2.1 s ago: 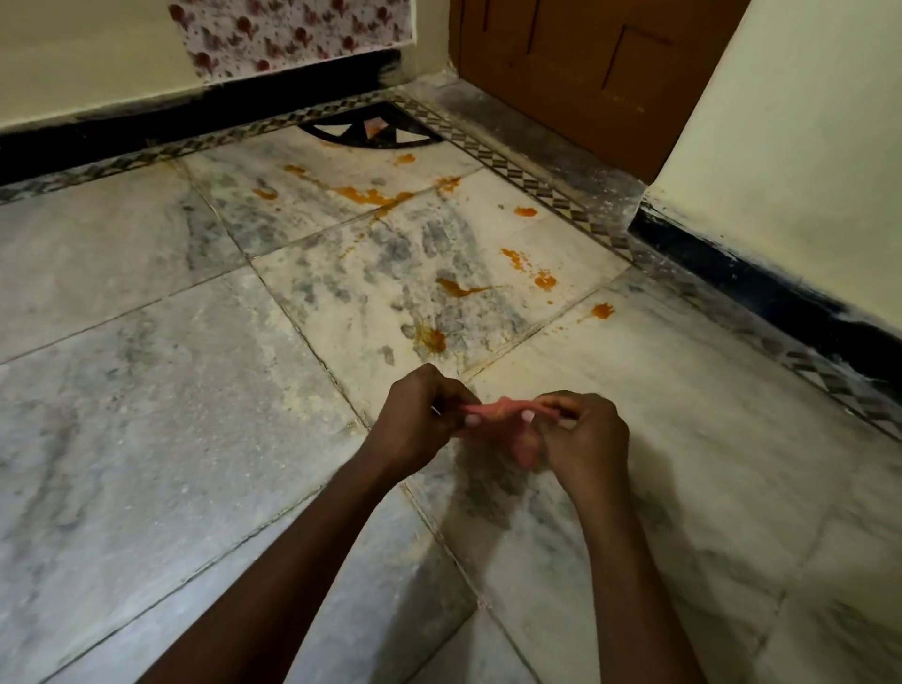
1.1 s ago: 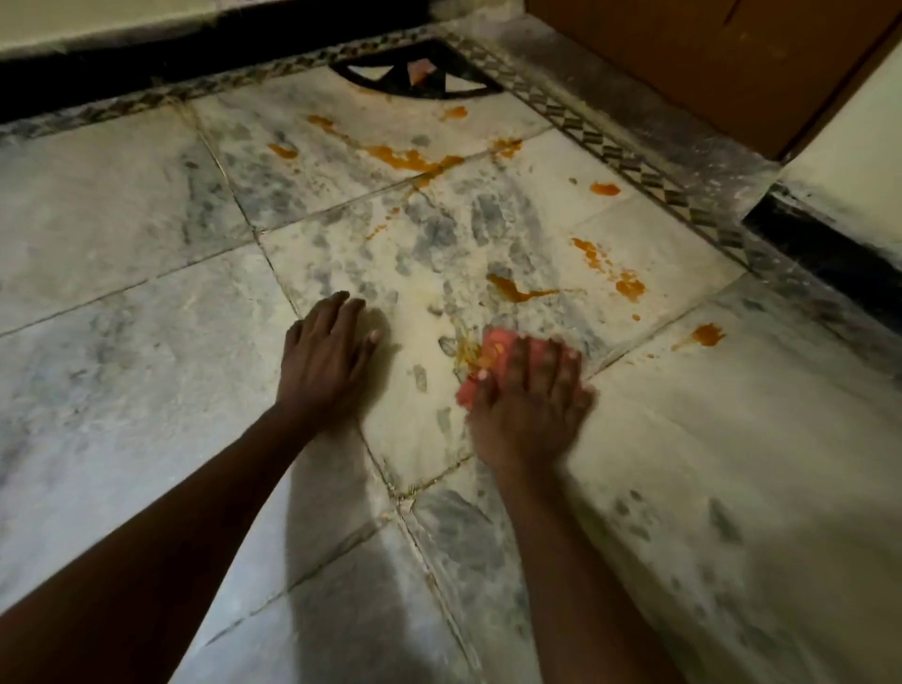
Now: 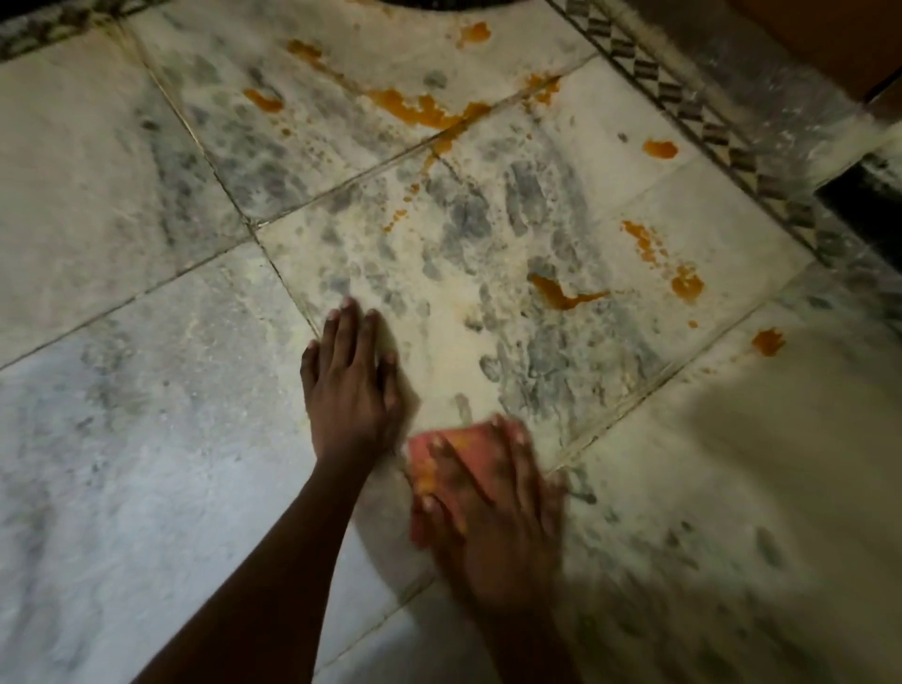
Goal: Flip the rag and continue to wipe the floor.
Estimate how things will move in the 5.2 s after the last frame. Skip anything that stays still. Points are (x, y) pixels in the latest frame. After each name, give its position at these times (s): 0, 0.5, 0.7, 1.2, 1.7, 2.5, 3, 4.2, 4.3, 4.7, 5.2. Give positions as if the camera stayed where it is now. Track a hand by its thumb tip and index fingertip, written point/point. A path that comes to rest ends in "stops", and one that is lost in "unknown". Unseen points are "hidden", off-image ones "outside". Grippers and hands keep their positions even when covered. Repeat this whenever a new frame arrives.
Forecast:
red and yellow rag: (468, 479) (534, 502) (619, 372) (611, 316) (543, 264) (548, 313) (535, 309) (386, 220) (405, 255) (378, 226) (379, 204)
left hand: (385, 357)/(364, 311) (389, 328)/(376, 275) (400, 302)/(388, 252) (397, 290)/(387, 248) (398, 291)/(388, 248) (399, 290)/(389, 247) (337, 244)/(301, 196) (313, 229)/(297, 199) (312, 227)/(297, 198) (306, 228)/(283, 198) (306, 226)/(280, 196)
right hand: (433, 500)/(445, 440) (488, 528)/(510, 465) (579, 369)/(620, 342) (581, 313)/(618, 299) (501, 271)/(541, 244) (510, 327)/(547, 291) (494, 324)/(531, 286) (361, 240)/(365, 198) (382, 280)/(387, 231) (353, 251)/(361, 201) (356, 232)/(358, 181)

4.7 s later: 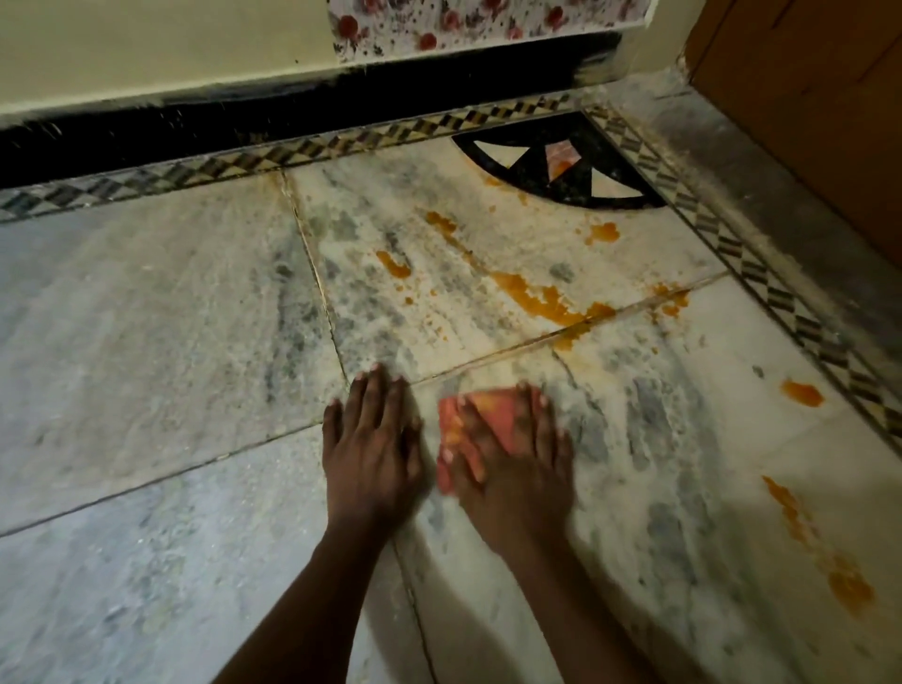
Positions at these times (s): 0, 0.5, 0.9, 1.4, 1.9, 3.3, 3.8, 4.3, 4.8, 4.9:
red and yellow rag: (489, 432) (493, 404) (505, 351) (490, 321) (424, 296) (385, 240) (352, 240) (349, 230) (330, 202) (384, 185)
left hand: (413, 421)/(395, 377) (413, 417)/(392, 374) (414, 419)/(393, 375) (353, 344)/(328, 308) (341, 336)/(311, 303) (306, 244)/(281, 217) (272, 191)/(251, 176) (259, 195)/(232, 186) (262, 203)/(241, 186) (262, 205)/(242, 187)
right hand: (457, 455)/(476, 399) (463, 430)/(475, 374) (460, 363)/(495, 323) (448, 332)/(480, 298) (389, 310)/(410, 272) (352, 259)/(372, 225) (324, 260)/(339, 219) (326, 249)/(340, 210) (307, 209)/(325, 185) (361, 184)/(392, 172)

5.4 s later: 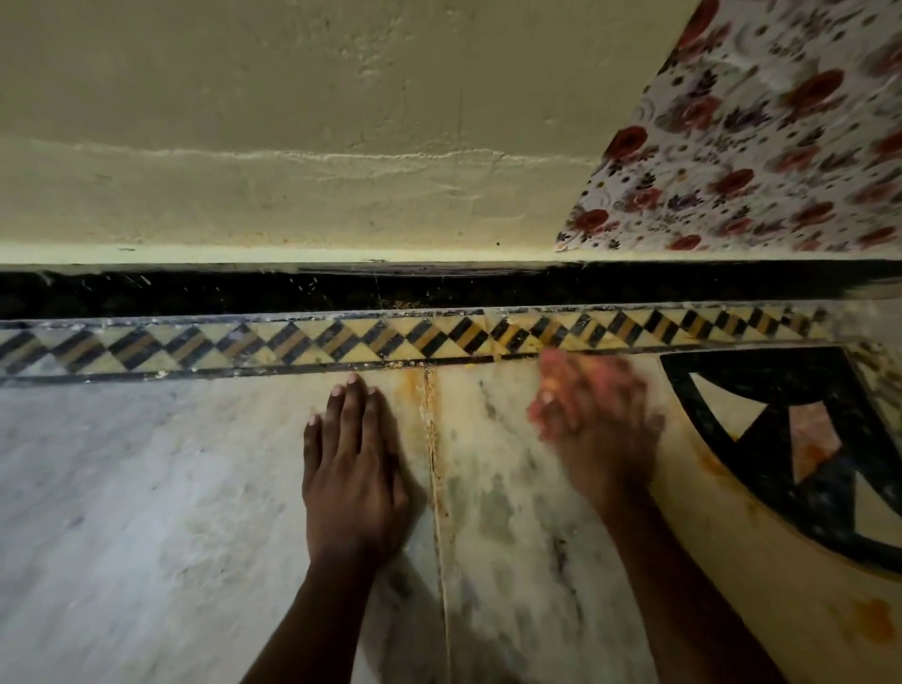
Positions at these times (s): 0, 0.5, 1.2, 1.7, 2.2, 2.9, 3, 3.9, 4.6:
red and yellow rag: (581, 391) (576, 382) (433, 396) (467, 417) (537, 365) (642, 336) (548, 357) (657, 398) (659, 536)
left hand: (391, 450)/(368, 393) (394, 448)/(369, 391) (399, 441)/(360, 392) (398, 441)/(363, 389) (393, 455)/(360, 393) (400, 449)/(381, 388) (400, 449)/(381, 388) (412, 451)/(396, 390) (412, 448)/(398, 392)
right hand: (553, 396)/(580, 354) (540, 385)/(572, 347) (407, 419)/(410, 367) (449, 438)/(456, 385) (512, 377)/(528, 335) (600, 326)/(652, 309) (511, 369)/(548, 320) (618, 402)/(650, 373) (630, 544)/(657, 503)

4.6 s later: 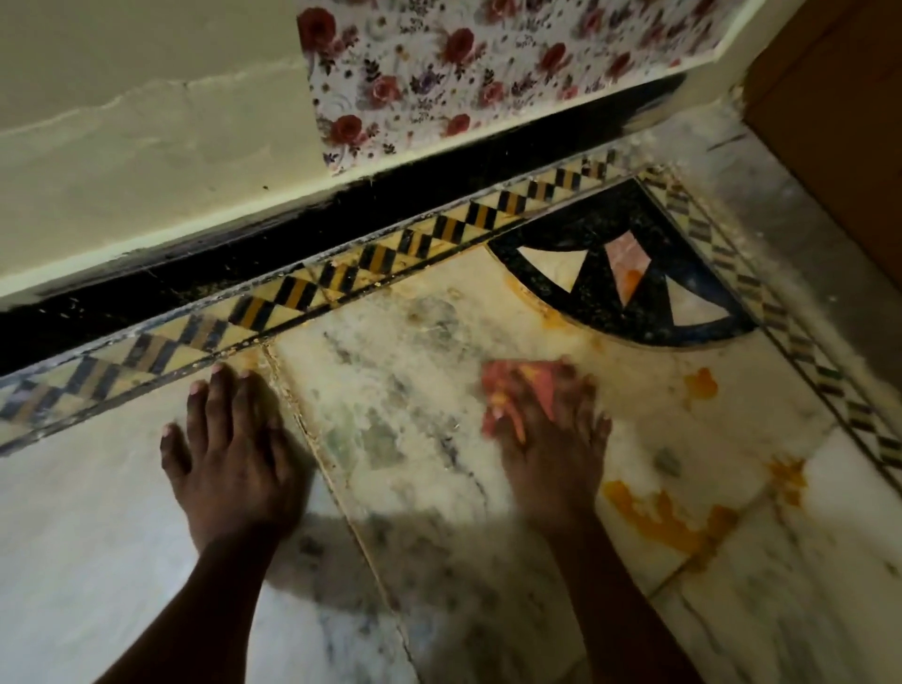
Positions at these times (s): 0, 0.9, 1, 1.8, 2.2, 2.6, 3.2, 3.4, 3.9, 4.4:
red and yellow rag: (527, 396) (583, 454) (604, 403) (656, 516) (636, 532) (612, 517) (659, 665) (721, 551) (761, 598) (777, 611)
left hand: (270, 423)/(238, 377) (356, 459)/(335, 399) (449, 485)/(431, 417) (505, 469)/(483, 411) (501, 469)/(477, 411) (504, 472)/(482, 411) (551, 645)/(529, 555) outside/(559, 617) (674, 671)/(668, 586) (669, 665)/(658, 584)
right hand: (505, 414)/(521, 371) (557, 476)/(569, 420) (570, 417)/(593, 375) (616, 550)/(639, 485) (602, 569)/(619, 498) (582, 547)/(592, 479) outside/(640, 628) (672, 566)/(698, 512) (728, 618)/(743, 552) (735, 635)/(753, 569)

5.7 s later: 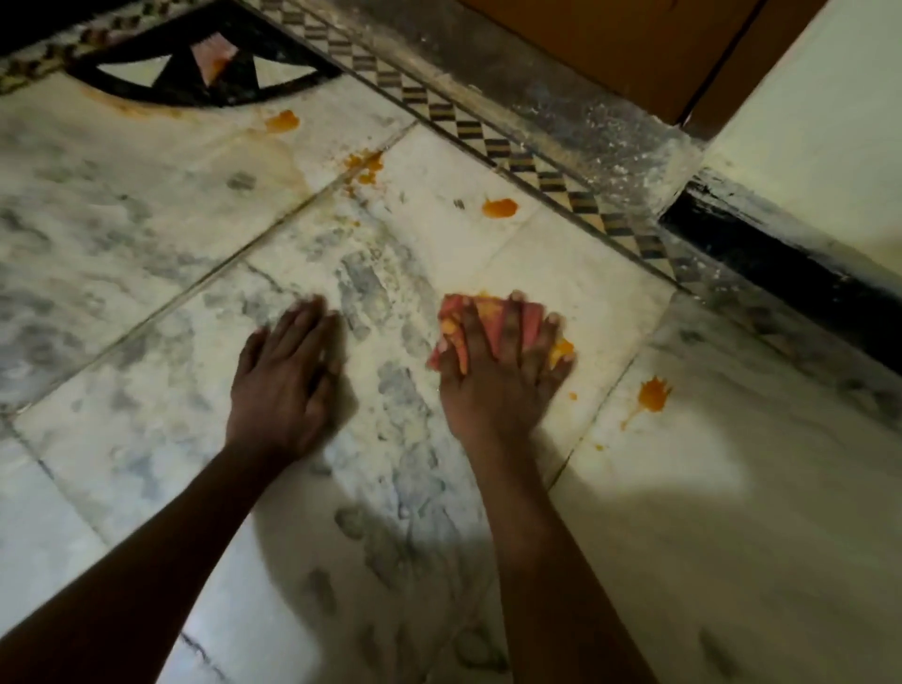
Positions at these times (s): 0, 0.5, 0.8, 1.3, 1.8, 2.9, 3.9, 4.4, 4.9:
red and yellow rag: (489, 333) (502, 443) (681, 439) (646, 399) (576, 433) (639, 395) (620, 309) (623, 285) (625, 303)
left hand: (334, 370)/(331, 313) (403, 416)/(400, 353) (438, 432)/(436, 362) (441, 421)/(439, 358) (439, 420)/(439, 357) (440, 418)/(438, 354) stops
right hand: (443, 354)/(468, 309) (462, 484)/(473, 421) (641, 437)/(685, 404) (603, 412)/(626, 366) (554, 474)/(553, 413) (607, 408)/(624, 364) (578, 315)/(607, 283) (579, 288)/(610, 261) (581, 307)/(605, 276)

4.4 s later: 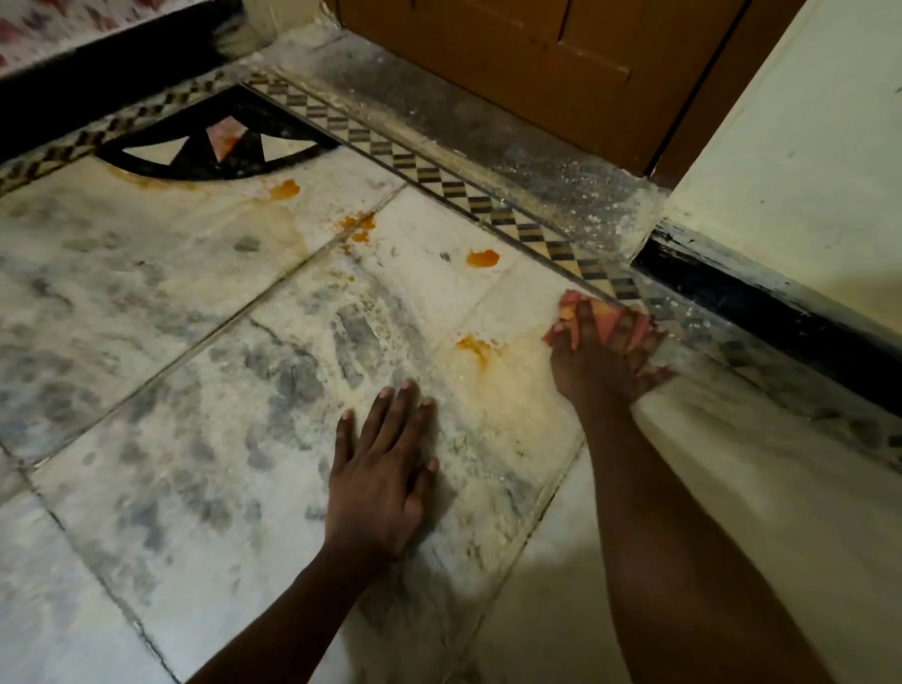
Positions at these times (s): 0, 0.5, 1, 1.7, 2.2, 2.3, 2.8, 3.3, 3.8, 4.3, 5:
red and yellow rag: (599, 326) (602, 343) (532, 416) (485, 389) (437, 369) (481, 385) (511, 376) (520, 320) (485, 271) (437, 272) (356, 255)
left hand: (432, 458)/(426, 396) (431, 458)/(425, 395) (431, 460)/(425, 400) (384, 424)/(376, 370) (337, 356)/(316, 319) (337, 356)/(319, 320) (335, 358)/(317, 321) (308, 324)/(298, 288) (295, 304)/(273, 272) stops
right hand: (558, 331)/(586, 304) (561, 348)/(583, 318) (547, 359)/(544, 368) (454, 415)/(466, 361) (414, 396)/(412, 357) (463, 419)/(462, 376) (488, 397)/(495, 361) (495, 321)/(513, 299) (460, 268)/(485, 252) (422, 280)/(445, 248) (339, 275)/(345, 240)

